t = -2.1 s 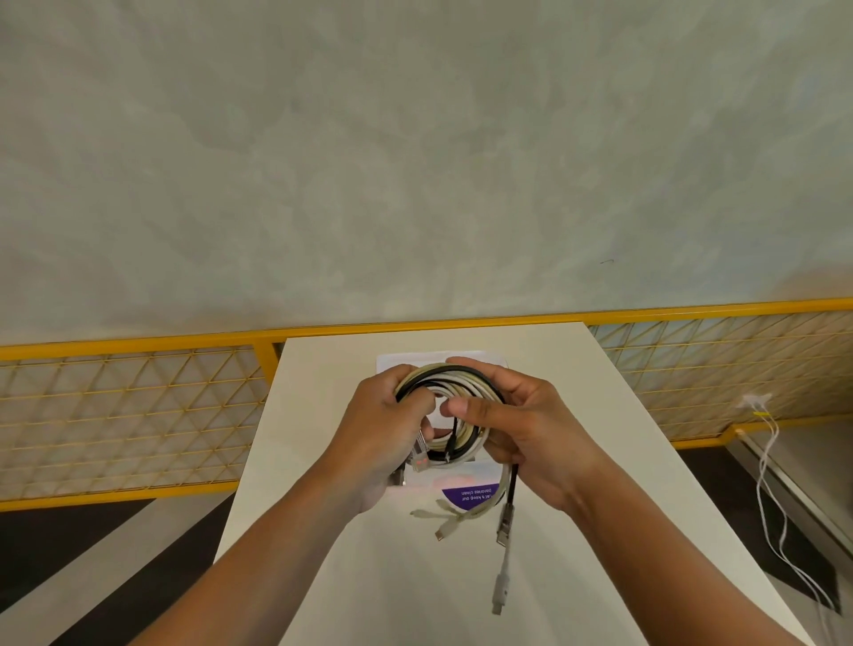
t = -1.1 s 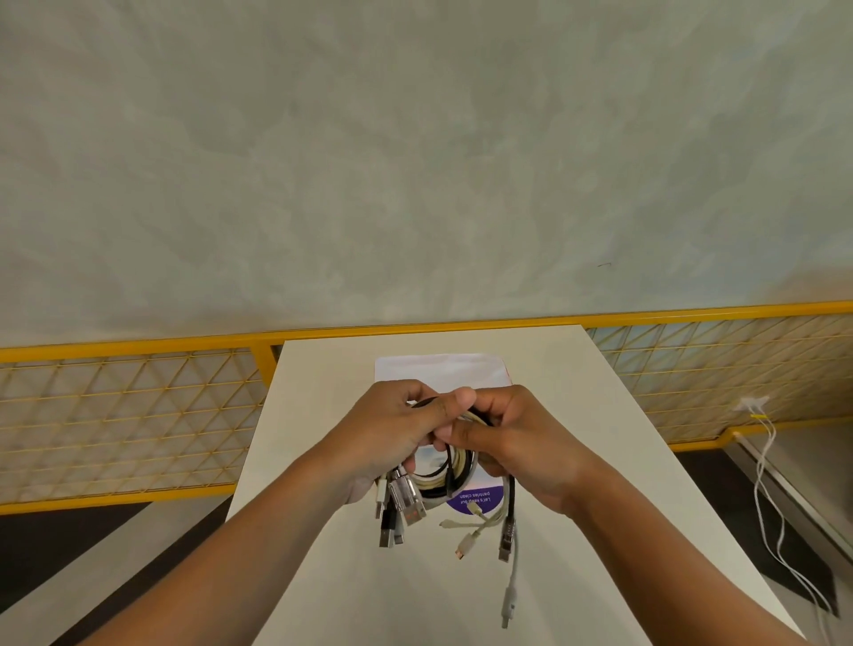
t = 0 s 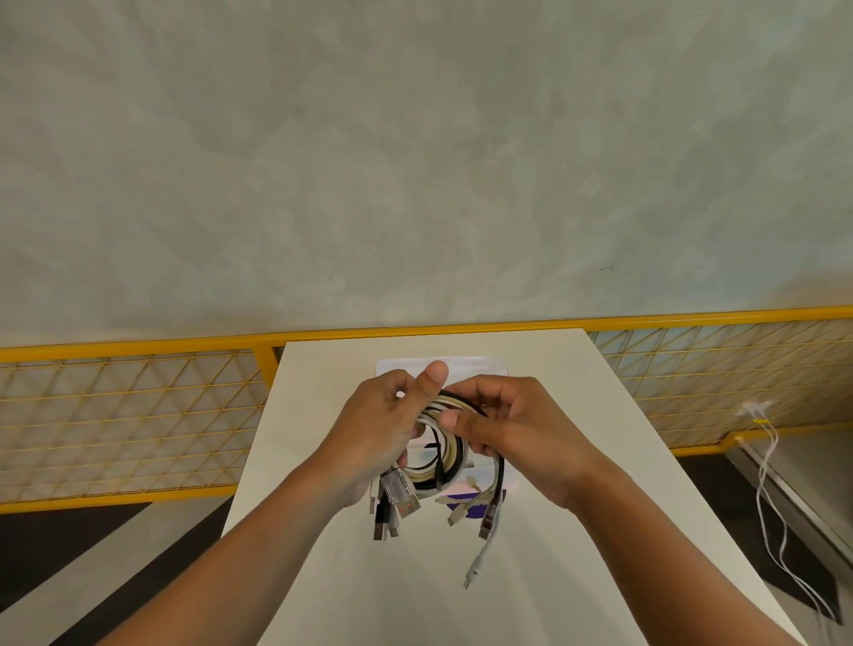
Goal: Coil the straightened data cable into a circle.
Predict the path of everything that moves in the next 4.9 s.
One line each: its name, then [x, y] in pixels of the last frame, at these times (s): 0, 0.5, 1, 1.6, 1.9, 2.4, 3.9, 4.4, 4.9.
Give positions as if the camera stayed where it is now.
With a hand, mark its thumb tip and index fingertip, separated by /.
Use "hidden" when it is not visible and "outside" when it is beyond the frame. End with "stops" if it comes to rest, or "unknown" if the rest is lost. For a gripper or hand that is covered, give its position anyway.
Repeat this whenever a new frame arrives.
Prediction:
coiled bundle of black and white data cables: [429, 448] [434, 443] [434, 440] [445, 428] [447, 440] [441, 446] [428, 446] [441, 434] [445, 430]
left hand: [439, 361]/[435, 400] [439, 353]/[440, 396] [441, 347]/[428, 403] [431, 336]/[447, 385] [447, 351]/[454, 408] [479, 384]/[466, 404] [455, 374]/[442, 428] [456, 345]/[439, 400] [448, 336]/[472, 366]
right hand: [443, 415]/[434, 400] [449, 403]/[449, 407] [469, 382]/[457, 400] [428, 419]/[430, 370] [453, 428]/[434, 394] [440, 435]/[420, 396] [481, 404]/[464, 411] [468, 404]/[447, 397] [467, 411]/[444, 418]

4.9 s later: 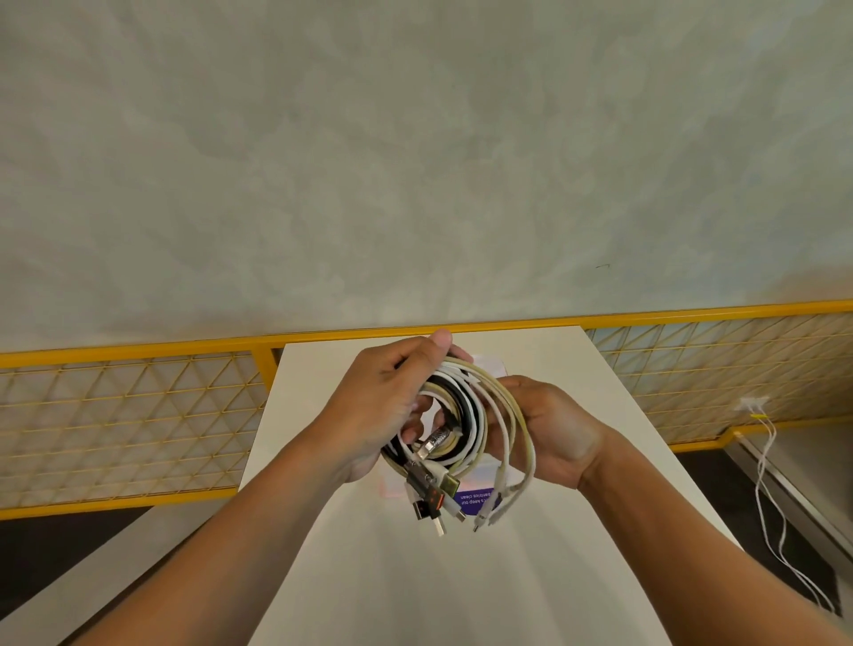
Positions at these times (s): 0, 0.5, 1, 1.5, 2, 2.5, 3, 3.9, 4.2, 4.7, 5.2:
coiled bundle of black and white data cables: [443, 425] [437, 424] [431, 420] [437, 422] [437, 424] [426, 433] [427, 431] stops
left hand: [444, 333]/[469, 362] [442, 333]/[449, 382] [427, 329]/[414, 395] [434, 333]/[446, 378] [428, 340]/[438, 392] [430, 349]/[435, 391] [430, 345]/[425, 386] [424, 339]/[411, 392] [416, 336]/[432, 385] [461, 350]/[437, 391] [457, 348]/[422, 394]
right hand: [464, 407]/[442, 414] [421, 420]/[423, 375] [430, 438]/[419, 380] [427, 406]/[422, 363] [441, 400]/[418, 369] [458, 377]/[443, 370] [460, 394]/[454, 396] [465, 387]/[445, 388] [425, 403]/[424, 376] [436, 408]/[430, 379] [467, 352]/[456, 357]

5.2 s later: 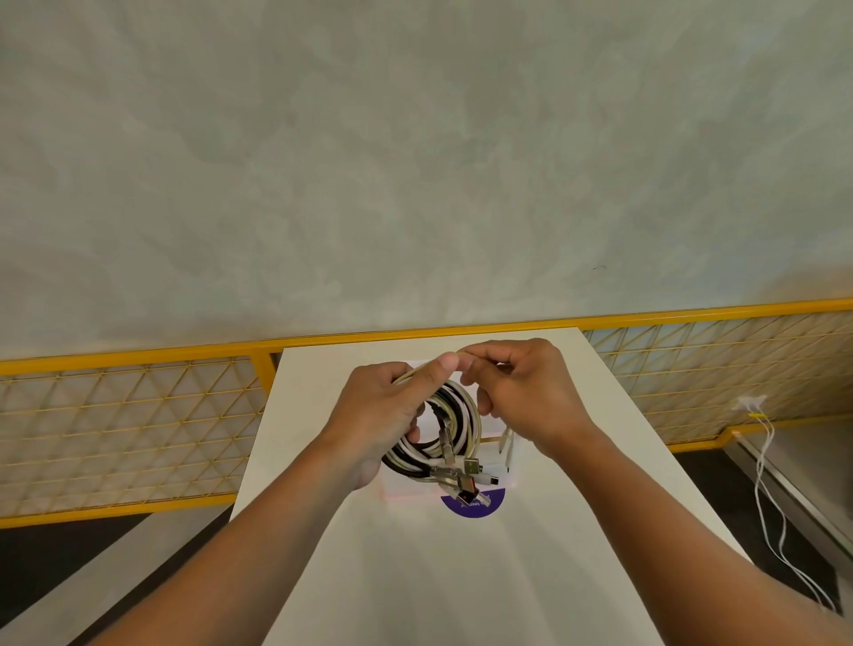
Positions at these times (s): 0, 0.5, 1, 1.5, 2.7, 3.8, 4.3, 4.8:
coiled bundle of black and white data cables: [429, 429] [423, 423] [420, 423] [435, 408] [430, 402] [418, 417] [421, 423] [425, 422]
left hand: [454, 351]/[420, 397] [427, 346]/[406, 391] [437, 342]/[414, 388] [451, 330]/[434, 374] [438, 319]/[408, 377] [431, 342]/[415, 386] [440, 350]/[411, 397] [446, 346]/[400, 398]
right hand: [464, 355]/[453, 360] [477, 378]/[454, 380] [469, 387]/[456, 376] [463, 366]/[453, 364] [418, 402]/[409, 361] [456, 373]/[455, 382] [469, 353]/[467, 363] [491, 347]/[484, 360]

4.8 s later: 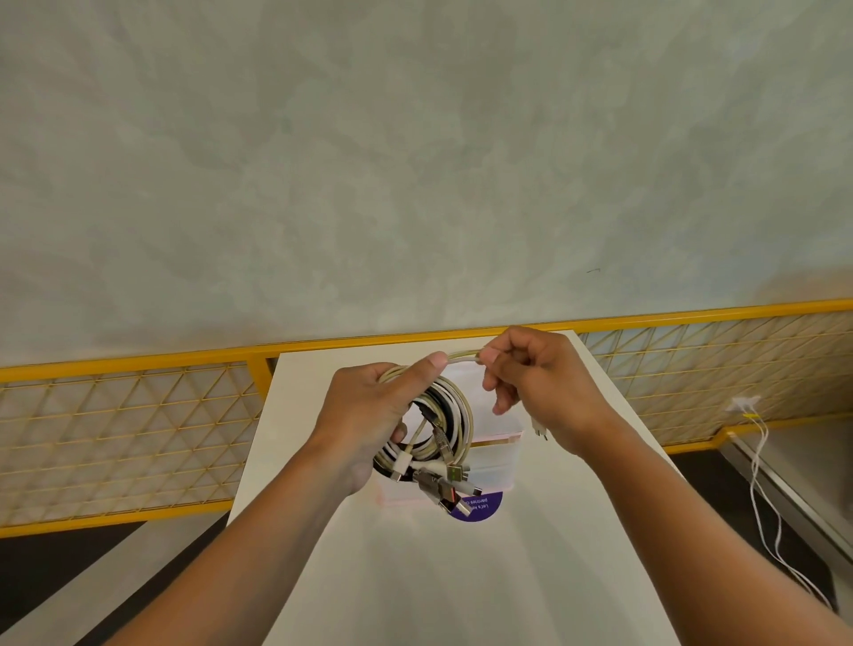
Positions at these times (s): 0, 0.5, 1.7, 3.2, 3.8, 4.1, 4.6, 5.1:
left hand: [442, 351]/[398, 402] [438, 342]/[427, 389] [428, 345]/[419, 389] [445, 356]/[421, 396] [428, 344]/[407, 391] [429, 351]/[408, 395] [433, 354]/[412, 393] [439, 365]/[422, 401]
right hand: [487, 351]/[480, 364] [424, 408]/[421, 362] [433, 423]/[410, 342] [432, 397]/[412, 375] [453, 378]/[452, 382] [464, 366]/[463, 370] [476, 364]/[469, 368] [482, 361]/[472, 365]

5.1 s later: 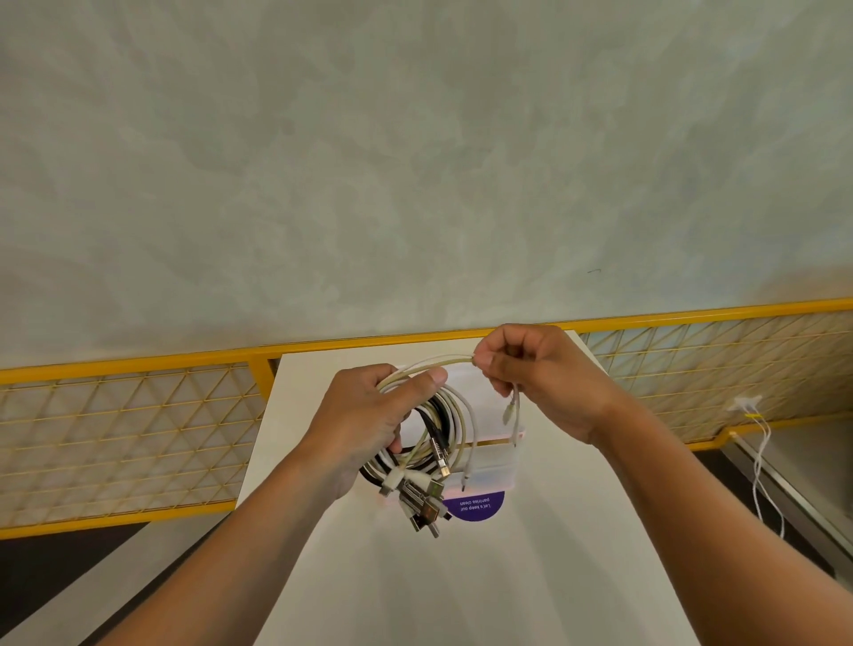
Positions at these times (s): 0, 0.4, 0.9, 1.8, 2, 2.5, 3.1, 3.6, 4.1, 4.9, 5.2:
coiled bundle of black and white data cables: [414, 436] [413, 435] [420, 439] [407, 410] [405, 410] [405, 406] [410, 395] [407, 393] [410, 394] [414, 424] [411, 446]
left hand: [441, 365]/[424, 400] [442, 366]/[430, 393] [457, 379]/[432, 407] [406, 334]/[386, 382] [403, 330]/[385, 376] [407, 332]/[397, 374] [407, 319]/[410, 357] [409, 319]/[406, 360] [415, 326]/[415, 355] [399, 337]/[415, 369] [410, 361]/[416, 394]
right hand: [484, 360]/[473, 365] [508, 355]/[476, 345] [503, 318]/[494, 305] [413, 403]/[425, 403] [444, 384]/[422, 393] [437, 381]/[425, 389] [415, 369]/[423, 390] [439, 350]/[435, 372] [439, 344]/[410, 352] [417, 363]/[410, 404] [413, 385]/[413, 427]

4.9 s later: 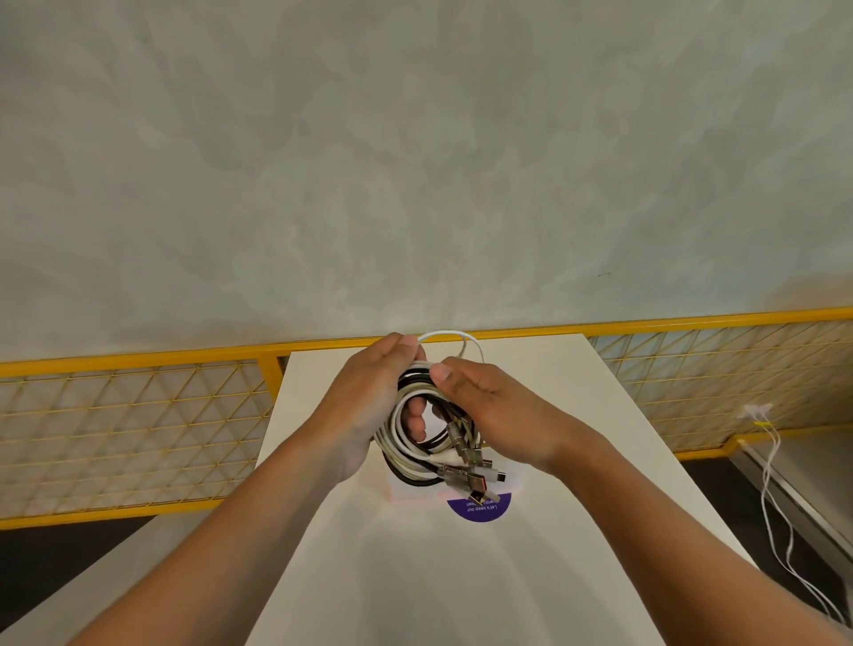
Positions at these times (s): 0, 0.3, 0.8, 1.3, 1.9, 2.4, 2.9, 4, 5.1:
coiled bundle of black and white data cables: [426, 422] [423, 444] [434, 438] [428, 463] [425, 451] [433, 440] [430, 444] [449, 425] [440, 429]
left hand: [413, 336]/[428, 367] [423, 360]/[429, 393] [423, 351]/[428, 393] [454, 369]/[438, 431] [423, 357]/[400, 423] [429, 354]/[435, 419] [433, 347]/[402, 417] [458, 324]/[441, 384] [454, 363]/[439, 399]
right hand: [431, 362]/[423, 402] [426, 384]/[426, 425] [423, 418]/[424, 406] [434, 440]/[412, 437] [453, 419]/[451, 417] [437, 434]/[430, 423] [457, 426]/[461, 415] [473, 419]/[446, 416] [448, 425]/[436, 397]

